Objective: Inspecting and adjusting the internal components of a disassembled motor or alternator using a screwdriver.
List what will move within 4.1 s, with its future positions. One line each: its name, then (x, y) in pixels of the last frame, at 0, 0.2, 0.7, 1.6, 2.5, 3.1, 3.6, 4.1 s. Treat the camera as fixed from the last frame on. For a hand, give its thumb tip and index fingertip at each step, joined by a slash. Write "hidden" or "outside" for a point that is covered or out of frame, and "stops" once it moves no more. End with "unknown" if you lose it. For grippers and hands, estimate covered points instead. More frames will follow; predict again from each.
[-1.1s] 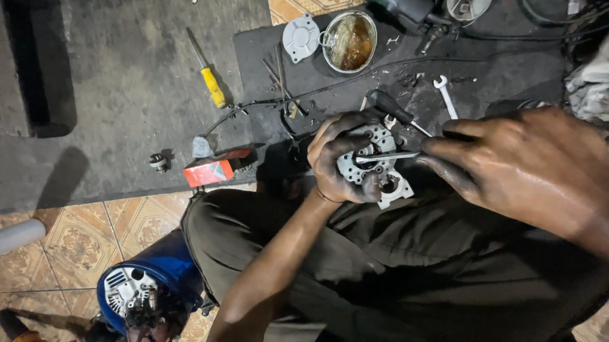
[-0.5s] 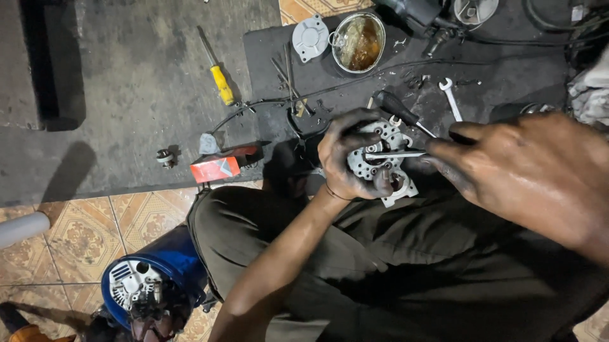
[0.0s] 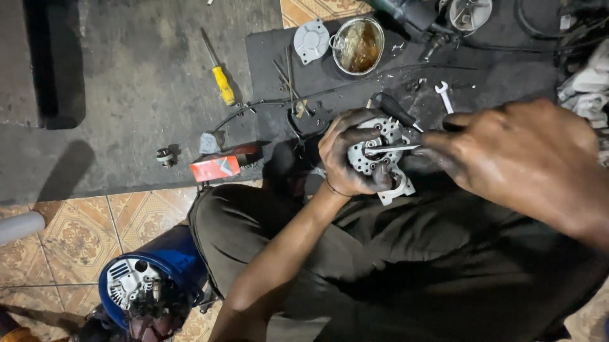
flat screwdriver with yellow and black handle: (418, 147) (418, 151) (420, 150) (421, 117) (411, 161) (408, 163) (452, 135) (459, 111)
right hand: (447, 151)/(437, 135) (456, 151)/(444, 135) (469, 153)/(460, 136) (391, 131)/(390, 118) (427, 179)/(429, 179) (416, 171)/(414, 185) (453, 132)/(448, 133) (457, 117)/(472, 98)

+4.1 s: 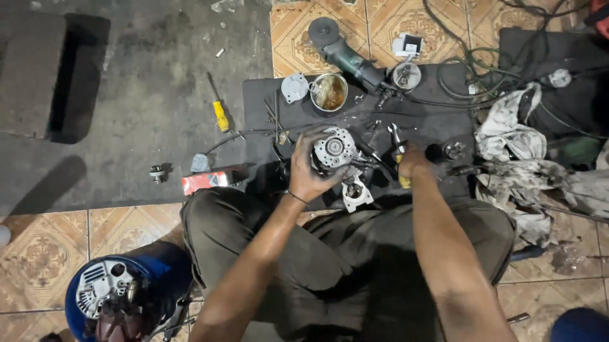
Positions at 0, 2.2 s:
motor body with silver perforated end plate: (333, 149) (423, 138)
left hand: (347, 171)/(328, 141) (418, 171)/(395, 98)
right hand: (399, 163)/(409, 150) (510, 208)/(513, 192)

